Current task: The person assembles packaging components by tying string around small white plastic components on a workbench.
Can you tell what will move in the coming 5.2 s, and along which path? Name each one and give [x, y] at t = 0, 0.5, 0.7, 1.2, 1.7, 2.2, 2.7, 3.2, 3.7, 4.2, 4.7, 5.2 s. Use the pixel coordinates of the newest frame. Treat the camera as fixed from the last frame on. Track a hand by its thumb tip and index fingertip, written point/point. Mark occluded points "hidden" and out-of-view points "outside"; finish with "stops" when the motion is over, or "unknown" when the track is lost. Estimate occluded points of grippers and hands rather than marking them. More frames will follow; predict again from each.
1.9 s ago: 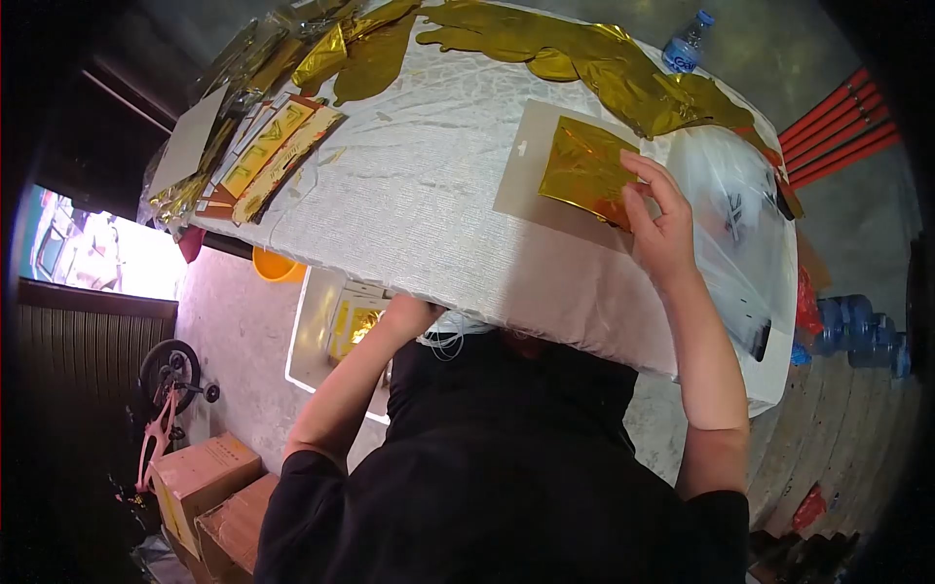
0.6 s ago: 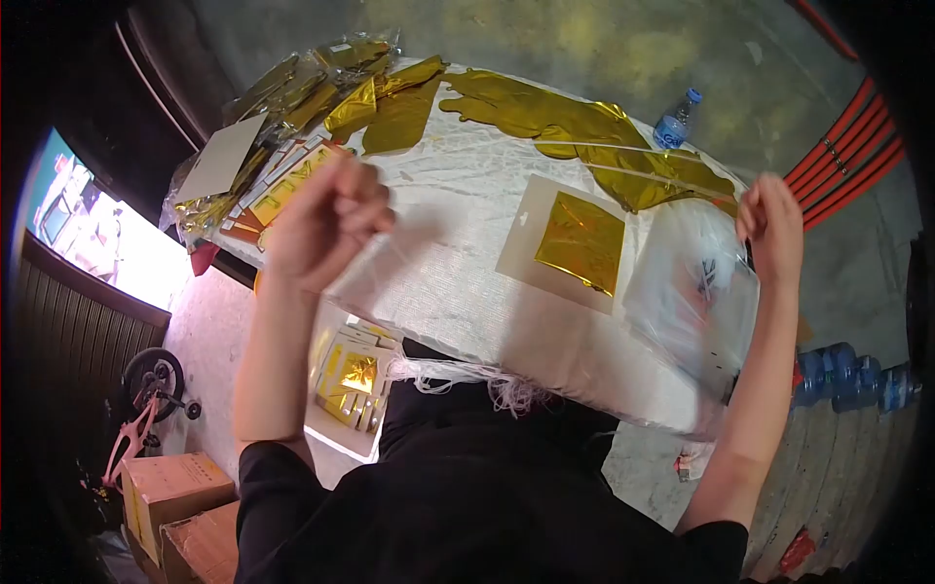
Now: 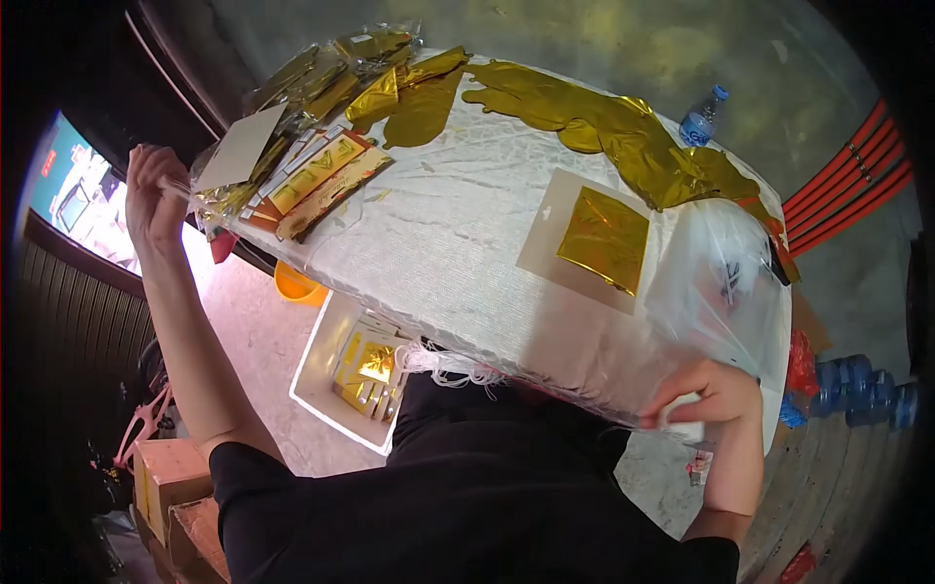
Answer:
white string (first coil): [394, 324] [482, 225] [522, 258] [556, 247] [551, 255] [559, 231] [560, 231] [554, 226] [547, 244] [547, 261] [390, 204] [384, 211]
left hand: [137, 146]/[131, 169] [471, 227]/[476, 215] [517, 256]/[524, 245] [544, 274]/[540, 277] [540, 233]/[542, 250] [552, 257]/[550, 273] [541, 242]/[539, 255] [540, 242]/[553, 255] [534, 238]/[539, 248] [538, 263]/[543, 252] [378, 190]/[375, 195] [337, 233]/[331, 231]
right hand: [669, 417]/[651, 413] [550, 266]/[544, 272] [534, 261]/[528, 281] [575, 220]/[559, 228] [562, 259]/[540, 267] [570, 232]/[548, 237] [585, 231]/[554, 241] [569, 235]/[542, 226] [547, 257]/[535, 249] [548, 270]/[544, 272] [554, 251]/[543, 247] [534, 268]/[525, 269]

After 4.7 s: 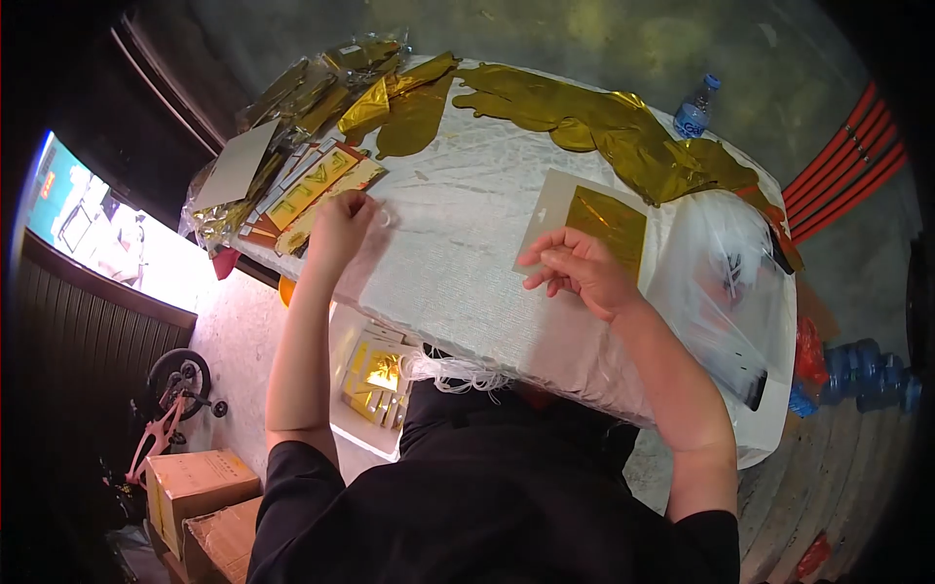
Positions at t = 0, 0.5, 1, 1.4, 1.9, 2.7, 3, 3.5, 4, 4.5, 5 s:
white string (second coil): hidden hidden hidden hidden hidden [477, 286] [491, 258] [541, 221] [554, 208] [548, 206] [554, 251]
left hand: [372, 201]/[369, 206] [334, 246]/[328, 244] [386, 385]/[383, 382] [392, 421]/[392, 421] [451, 357]/[454, 340] [486, 274]/[505, 296] [469, 250]/[481, 277] [492, 282]/[497, 302] [544, 241]/[560, 235] [531, 226]/[535, 257] [534, 237]/[535, 265]
right hand: [548, 254]/[537, 250] [530, 271]/[520, 273] [530, 273]/[520, 274] [528, 273]/[519, 275] [529, 273]/[521, 275] [514, 245]/[494, 276] [536, 272]/[522, 275] [607, 182]/[573, 182] [585, 188]/[549, 188] [562, 217]/[536, 219] [577, 250]/[541, 259]

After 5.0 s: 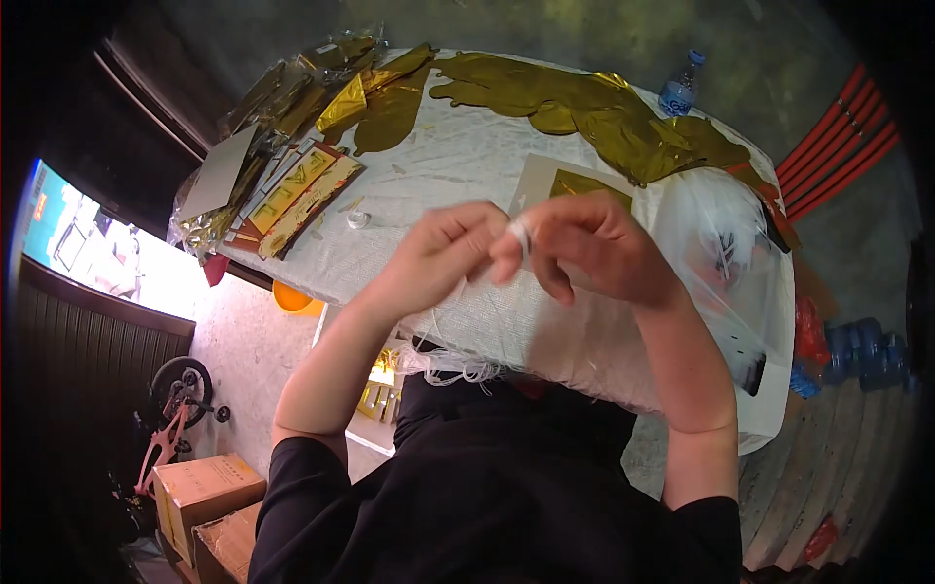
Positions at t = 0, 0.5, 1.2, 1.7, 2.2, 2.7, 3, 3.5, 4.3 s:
white string (second coil): [520, 238] [590, 166] [537, 181] [524, 177] [497, 235] [514, 182] [532, 176] [514, 238] [500, 204]
left hand: [499, 225]/[504, 254] [441, 263]/[446, 283] [450, 250]/[466, 225] [507, 245]/[511, 276] [469, 210]/[487, 238] [499, 239]/[508, 262] [503, 234]/[508, 255] [491, 218]/[503, 236] [496, 230]/[502, 244]
right hand: [542, 236]/[506, 247] [615, 145]/[608, 182] [563, 170]/[538, 209] [545, 195]/[505, 205] [531, 260]/[501, 233] [539, 221]/[507, 205] [550, 207]/[518, 194] [535, 252]/[492, 239] [546, 172]/[487, 214]

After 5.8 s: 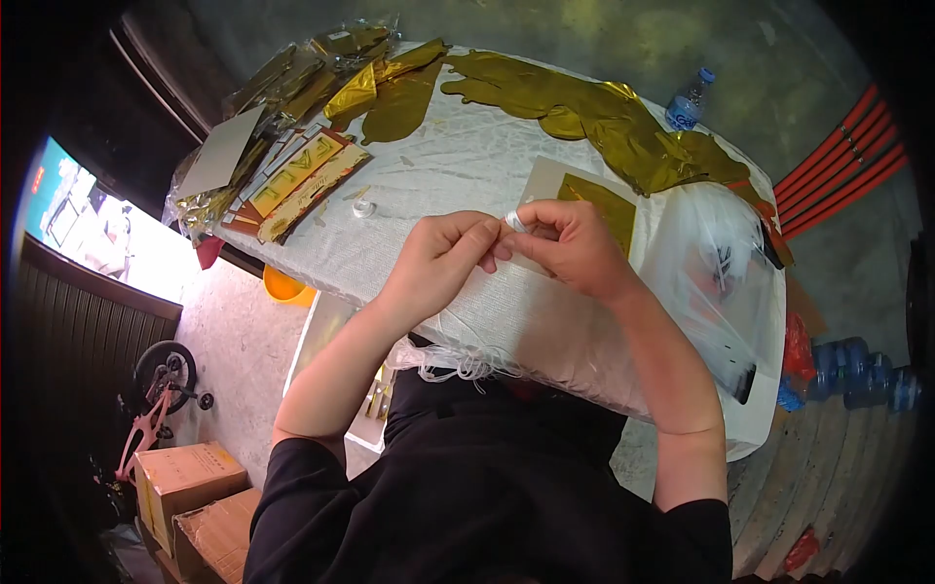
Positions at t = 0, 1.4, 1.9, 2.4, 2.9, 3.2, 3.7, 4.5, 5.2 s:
white string (second coil): [516, 222] [489, 248] [345, 217] [346, 209] stops
white string (third coil): hidden hidden [444, 309] [441, 302] [448, 223] [532, 170] [539, 103] [387, 316] [383, 199]
left hand: [494, 227]/[511, 243] [474, 243]/[473, 247] [341, 217]/[338, 209] [412, 293]/[412, 281] [434, 213]/[428, 210] [500, 166]/[524, 186] [301, 102]/[310, 117] [140, 196]/[136, 208] [368, 188]/[379, 190]
right hand: [513, 235]/[505, 232] [526, 221]/[515, 230] [488, 267]/[482, 269] [471, 309]/[480, 297] [473, 284]/[473, 289] [590, 115]/[556, 121] [747, 185]/[732, 191] [649, 391]/[647, 391] [577, 273]/[579, 268]

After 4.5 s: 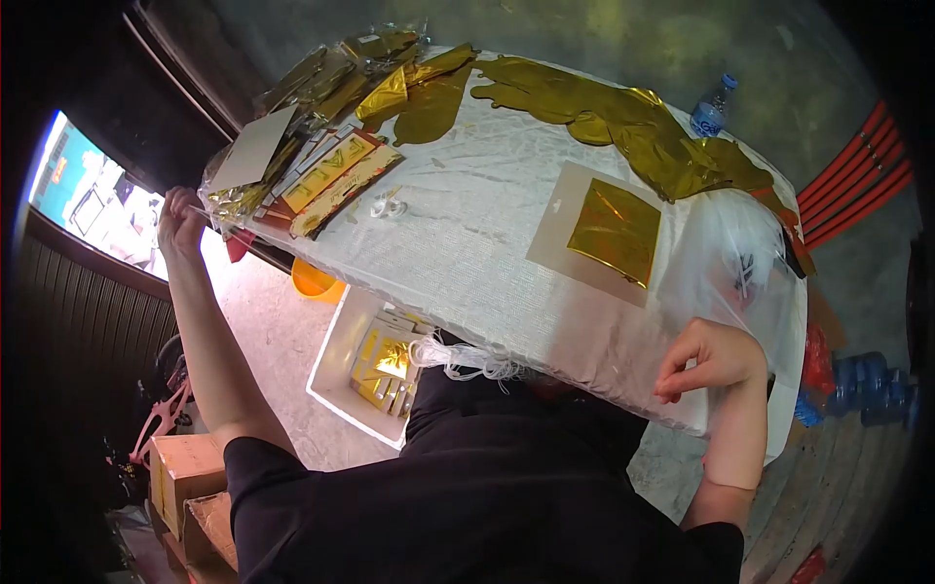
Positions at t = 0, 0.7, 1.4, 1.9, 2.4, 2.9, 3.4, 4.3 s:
white string (third coil): [416, 310] [417, 197] [557, 227] [568, 239] [561, 241] [554, 255] [577, 206] [563, 237]
left hand: [172, 188]/[168, 199] [402, 186]/[412, 188] [547, 238]/[548, 230] [554, 249]/[557, 250] [549, 247]/[551, 250] [553, 229]/[552, 241] [559, 233]/[561, 246] [556, 232]/[553, 241]
right hand: [668, 393]/[666, 394] [601, 273]/[603, 269] [576, 225]/[569, 242] [579, 231]/[567, 242] [566, 244]/[554, 251] [567, 247]/[558, 259] [589, 226]/[570, 230] [574, 236]/[560, 240]

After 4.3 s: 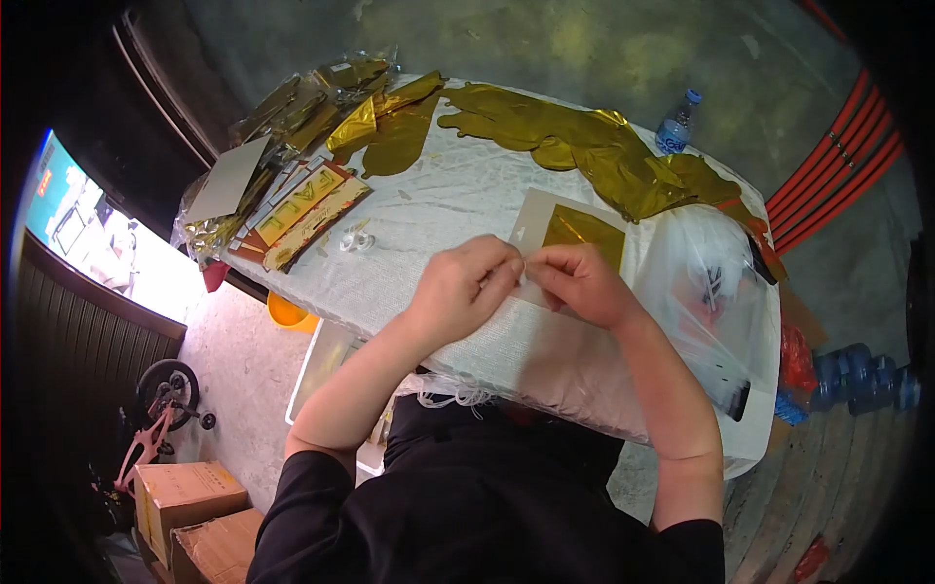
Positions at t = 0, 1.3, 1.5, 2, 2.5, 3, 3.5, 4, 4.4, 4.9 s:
white string (third coil): [523, 267] [516, 276] [514, 285] [369, 228] stops
white string (fourth strand): hidden hidden hidden hidden hidden hidden [402, 362] [442, 284] [454, 273] [475, 262]
left hand: [515, 264]/[513, 272] [511, 274]/[516, 268] [506, 282]/[508, 274] [367, 219]/[363, 216] [398, 361]/[403, 362] [432, 368]/[438, 348] [388, 360]/[390, 356] [419, 275]/[416, 270] [433, 257]/[433, 256] [468, 245]/[466, 245]
right hand: [533, 266]/[521, 270] [518, 284]/[512, 285] [522, 277]/[516, 284] [498, 302]/[488, 301] [490, 318]/[483, 317] [489, 319]/[483, 317] [487, 321]/[479, 319] [459, 305]/[458, 311] [476, 283]/[469, 280] [483, 272]/[478, 284]

